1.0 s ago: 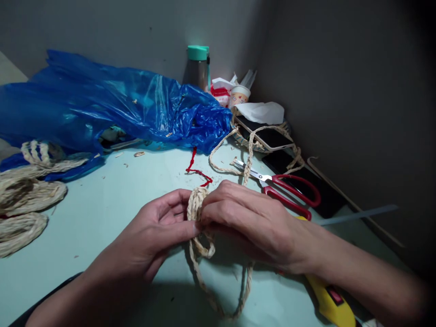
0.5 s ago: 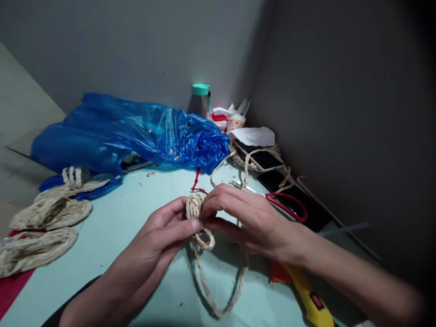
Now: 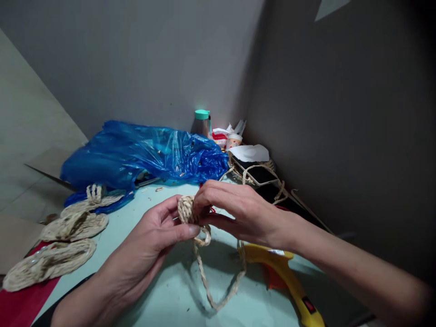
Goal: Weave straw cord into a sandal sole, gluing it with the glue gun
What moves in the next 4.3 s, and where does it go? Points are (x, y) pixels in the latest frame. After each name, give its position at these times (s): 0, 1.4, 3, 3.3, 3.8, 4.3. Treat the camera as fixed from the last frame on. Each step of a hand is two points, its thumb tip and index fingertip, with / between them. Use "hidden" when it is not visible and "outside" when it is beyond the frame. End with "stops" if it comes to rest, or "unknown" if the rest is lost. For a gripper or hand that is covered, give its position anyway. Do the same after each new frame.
coiled straw cord sandal sole: (191, 218) (165, 221) (191, 226) (197, 224) (195, 241) (195, 243)
left hand: (206, 227)/(205, 204) (187, 223)/(176, 219) unknown
right hand: (200, 222)/(200, 224) (183, 219)/(174, 231) (201, 228)/(204, 232) (206, 227)/(210, 229) (206, 247)/(210, 246) (203, 241)/(207, 242)

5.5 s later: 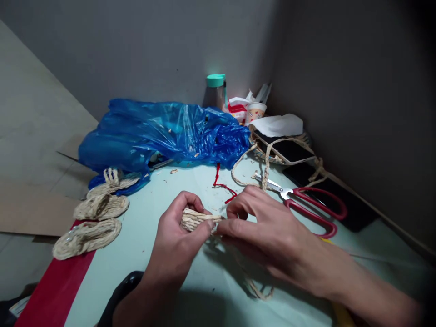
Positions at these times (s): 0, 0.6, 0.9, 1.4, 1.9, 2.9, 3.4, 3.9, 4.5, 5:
left hand: (218, 215)/(201, 213) (211, 211)/(201, 208) (213, 211)/(204, 208) (213, 213)/(207, 211) (211, 210)/(205, 207) (207, 203)/(194, 199) (219, 210)/(198, 196) (219, 211)/(200, 200) (219, 218)/(202, 207) (217, 216)/(205, 205)
right hand: (236, 235)/(217, 237) (222, 227)/(220, 228) (225, 227)/(227, 237) (226, 235)/(229, 248) (239, 247)/(221, 247) (234, 220)/(219, 215) (237, 221)/(226, 222) (231, 228)/(227, 236) (233, 224)/(230, 236) (228, 215)/(220, 216)

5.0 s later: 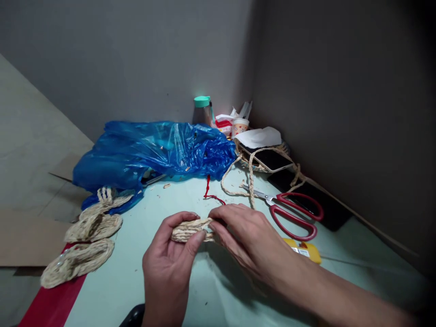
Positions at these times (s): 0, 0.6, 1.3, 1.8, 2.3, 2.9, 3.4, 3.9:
coiled straw cord sandal sole: (196, 231) (209, 244) (215, 216) (219, 218) (218, 224) (208, 221) (214, 218) (220, 225)
left hand: (203, 226)/(193, 217) (222, 226)/(222, 234) (213, 211)/(220, 215) unknown
right hand: (213, 225)/(207, 226) (224, 228)/(209, 218) (231, 208)/(223, 211) (227, 217)/(224, 221) (232, 215)/(232, 224) (232, 208)/(216, 205) (224, 218)/(217, 217) (230, 220)/(225, 236)

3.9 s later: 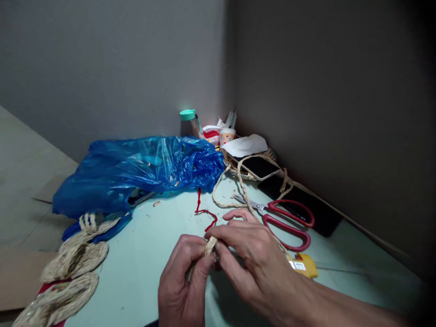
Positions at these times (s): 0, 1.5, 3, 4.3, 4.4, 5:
coiled straw cord sandal sole: (208, 248) (194, 247) (185, 283) (180, 260) (181, 260) (182, 256)
left hand: (211, 248)/(217, 259) (202, 228)/(203, 229) (188, 250)/(193, 244) (195, 255)/(194, 253) (194, 254)/(193, 254) (190, 248)/(190, 249)
right hand: (218, 241)/(214, 260) (230, 213)/(239, 234) (194, 286)/(210, 302) (203, 283)/(176, 266) (203, 280)/(176, 263) (203, 274)/(184, 242)

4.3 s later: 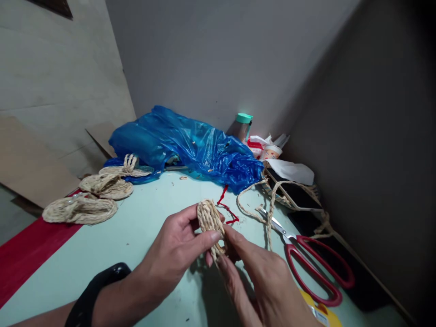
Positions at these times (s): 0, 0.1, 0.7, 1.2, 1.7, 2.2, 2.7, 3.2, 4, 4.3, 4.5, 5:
coiled straw cord sandal sole: (212, 227) (210, 228) (208, 227) (206, 224) (204, 221) (203, 225) (213, 235) (215, 239) (211, 228) (213, 221) (223, 231) (242, 246)
left hand: (231, 231)/(225, 230) (229, 229)/(223, 230) (222, 223)/(217, 226) (217, 218)/(213, 221) (211, 211)/(210, 217) (210, 209)/(214, 214) (232, 259)/(226, 220) (239, 276)/(237, 222) (223, 234)/(225, 213) (216, 231)/(225, 214) (229, 237)/(238, 217) (241, 252)/(254, 255)
right hand: (224, 261)/(211, 229) (221, 259)/(209, 228) (221, 255)/(213, 217) (258, 236)/(266, 266) (233, 238)/(240, 261) (251, 241)/(255, 261) (249, 221)/(254, 242) (245, 213)/(240, 225) (236, 226)/(240, 227) outside (253, 228)/(248, 203) (246, 233)/(238, 200)

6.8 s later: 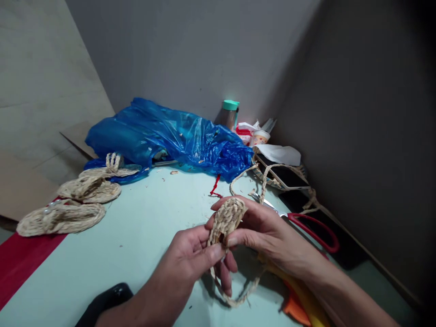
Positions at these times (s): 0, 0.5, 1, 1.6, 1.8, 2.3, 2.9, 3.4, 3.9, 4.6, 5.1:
coiled straw cord sandal sole: (225, 227) (225, 229) (227, 234) (235, 240) (237, 232) (225, 237) (203, 215) (205, 218) (209, 234) (204, 234) (201, 231)
left hand: (232, 244)/(235, 259) (235, 244)/(242, 271) (228, 236)/(238, 264) (218, 237)/(229, 245) (239, 237)/(244, 235) (230, 241)/(241, 223) (214, 214)/(216, 212) (210, 207)/(215, 201) (205, 235)/(226, 217) (202, 239)/(222, 222) (195, 235)/(207, 226)
right hand: (223, 236)/(216, 217) (223, 242)/(221, 231) (221, 248)/(212, 226) (232, 261)/(216, 217) (236, 254)/(222, 226) (230, 244)/(220, 220) (233, 237)/(223, 211) (229, 241)/(215, 216) (215, 246)/(206, 225) (208, 246)/(202, 221) (228, 235)/(206, 221)

